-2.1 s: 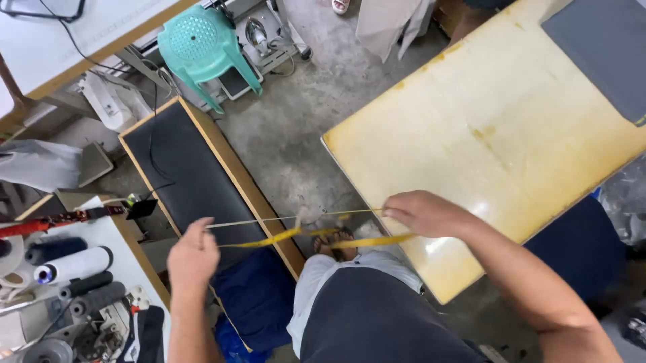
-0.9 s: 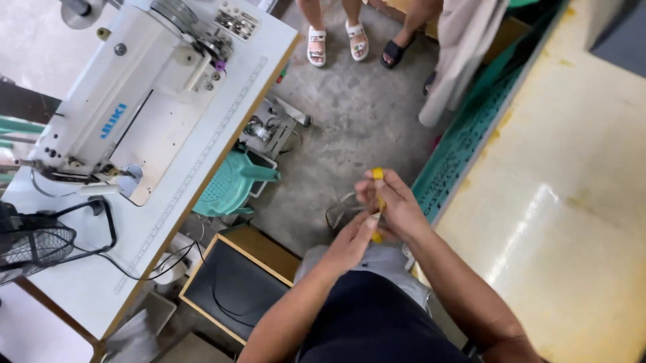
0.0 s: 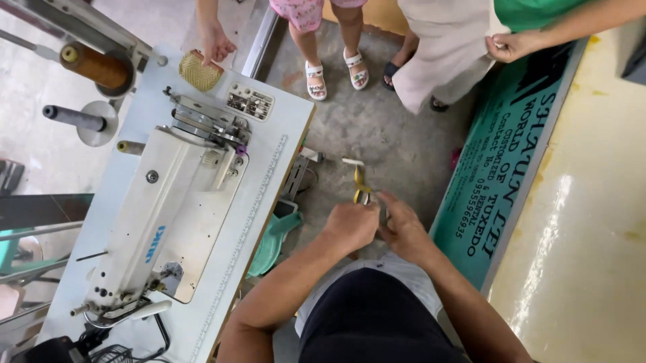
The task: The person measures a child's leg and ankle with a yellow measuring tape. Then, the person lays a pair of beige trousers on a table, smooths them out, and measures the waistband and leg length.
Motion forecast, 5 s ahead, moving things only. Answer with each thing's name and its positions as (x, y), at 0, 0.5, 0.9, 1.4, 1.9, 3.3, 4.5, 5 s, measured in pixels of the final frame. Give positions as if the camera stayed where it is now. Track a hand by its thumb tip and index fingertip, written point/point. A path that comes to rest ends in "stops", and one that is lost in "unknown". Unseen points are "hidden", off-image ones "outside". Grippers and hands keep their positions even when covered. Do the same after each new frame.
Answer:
yellow measuring tape: (360, 189) (391, 199) (415, 181) (426, 162) (398, 75) (356, 67) (358, 19) (361, 51)
left hand: (373, 220)/(369, 217) (384, 194)/(379, 203) (393, 170)/(393, 177) (399, 150)/(390, 155) (362, 42)/(363, 50) (335, 77)/(334, 76) unknown
right hand: (379, 225)/(378, 192) (401, 209)/(388, 200) (434, 186)/(429, 196) (455, 172)/(451, 183) (421, 107)/(417, 119) (355, 62)/(349, 62) (364, 33)/(360, 37) (375, 90)/(370, 93)

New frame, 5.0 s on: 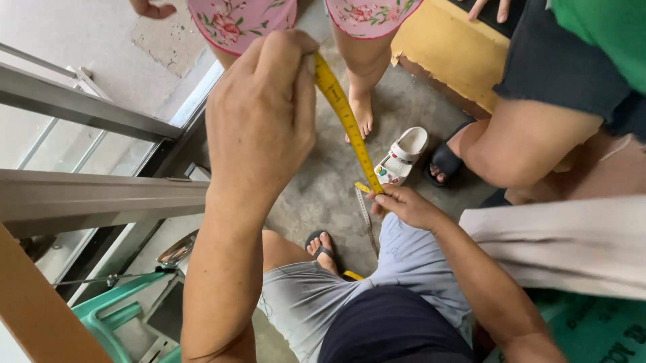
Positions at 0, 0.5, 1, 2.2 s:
yellow measuring tape: (356, 138) (349, 158) (382, 152) outside
left hand: (299, 62)/(304, 60) (258, 82)/(265, 84) (362, 104)/(351, 110) outside
right hand: (378, 199)/(367, 199) (420, 222)/(419, 234) (408, 178)/(402, 143) outside

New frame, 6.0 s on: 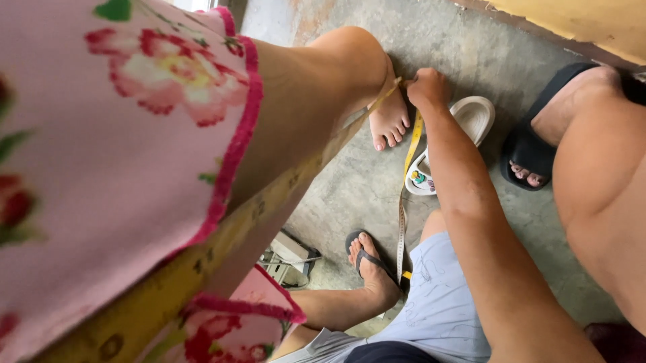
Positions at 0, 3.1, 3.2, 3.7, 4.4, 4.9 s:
yellow measuring tape: (313, 166) (294, 235) (294, 237) (295, 213) (409, 301) outside
right hand: (408, 83)/(414, 88) (420, 195)/(417, 189) (420, 196)/(418, 191) (435, 225)/(433, 220) outside outside

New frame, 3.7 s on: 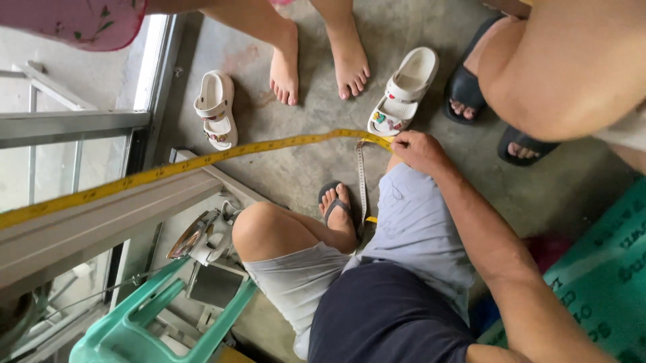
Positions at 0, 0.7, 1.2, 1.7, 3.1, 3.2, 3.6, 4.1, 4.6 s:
yellow measuring tape: (273, 145) (380, 184) outside outside hidden hidden hidden outside outside
right hand: (397, 147)/(395, 145) (379, 258)/(379, 263) outside outside unknown

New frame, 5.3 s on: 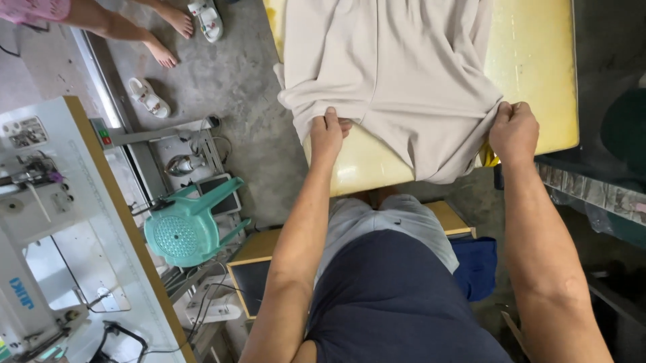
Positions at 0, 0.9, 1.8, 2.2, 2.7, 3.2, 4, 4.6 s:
yellow measuring tape: (490, 156) (527, 130) (550, 114) (535, 109) (528, 102) (500, 152) (454, 150) (462, 92)
beige short trousers: (389, 71) (414, 74) (402, 50) (411, 54) (411, 55) (411, 52) (404, 54) (388, 57)
left hand: (330, 108)/(338, 117) (379, 111)/(377, 111) (380, 115)/(378, 119) (370, 121)/(374, 126) (374, 115)/(375, 125) (371, 111)/(368, 117) (369, 115)/(368, 124) (363, 116)/(362, 131)
right hand: (510, 100)/(507, 117) (539, 62)/(538, 77) (535, 31)/(534, 27) (472, 33)/outside (476, 22)/outside (458, 128)/(452, 121) (440, 121)/(435, 114) outside

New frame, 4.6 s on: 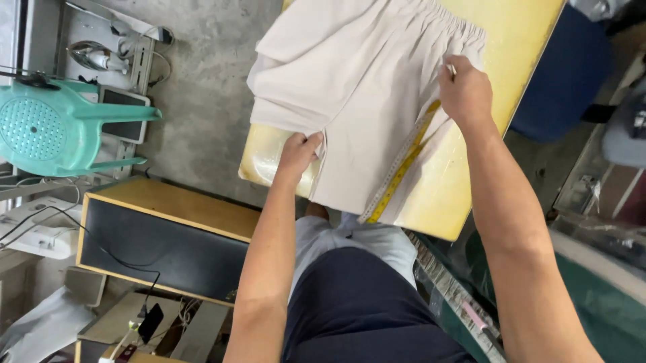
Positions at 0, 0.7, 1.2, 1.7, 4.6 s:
yellow measuring tape: (404, 164) (400, 123) (405, 76) outside hidden
beige short trousers: (368, 101) (365, 88) (252, 144) (225, 158) (396, 88)
left hand: (321, 135)/(313, 147) (334, 138)/(330, 146) (207, 205)/(206, 199) (293, 198)/(273, 182) (480, 333)/(494, 305)
right hand: (443, 70)/(446, 64) outside unknown

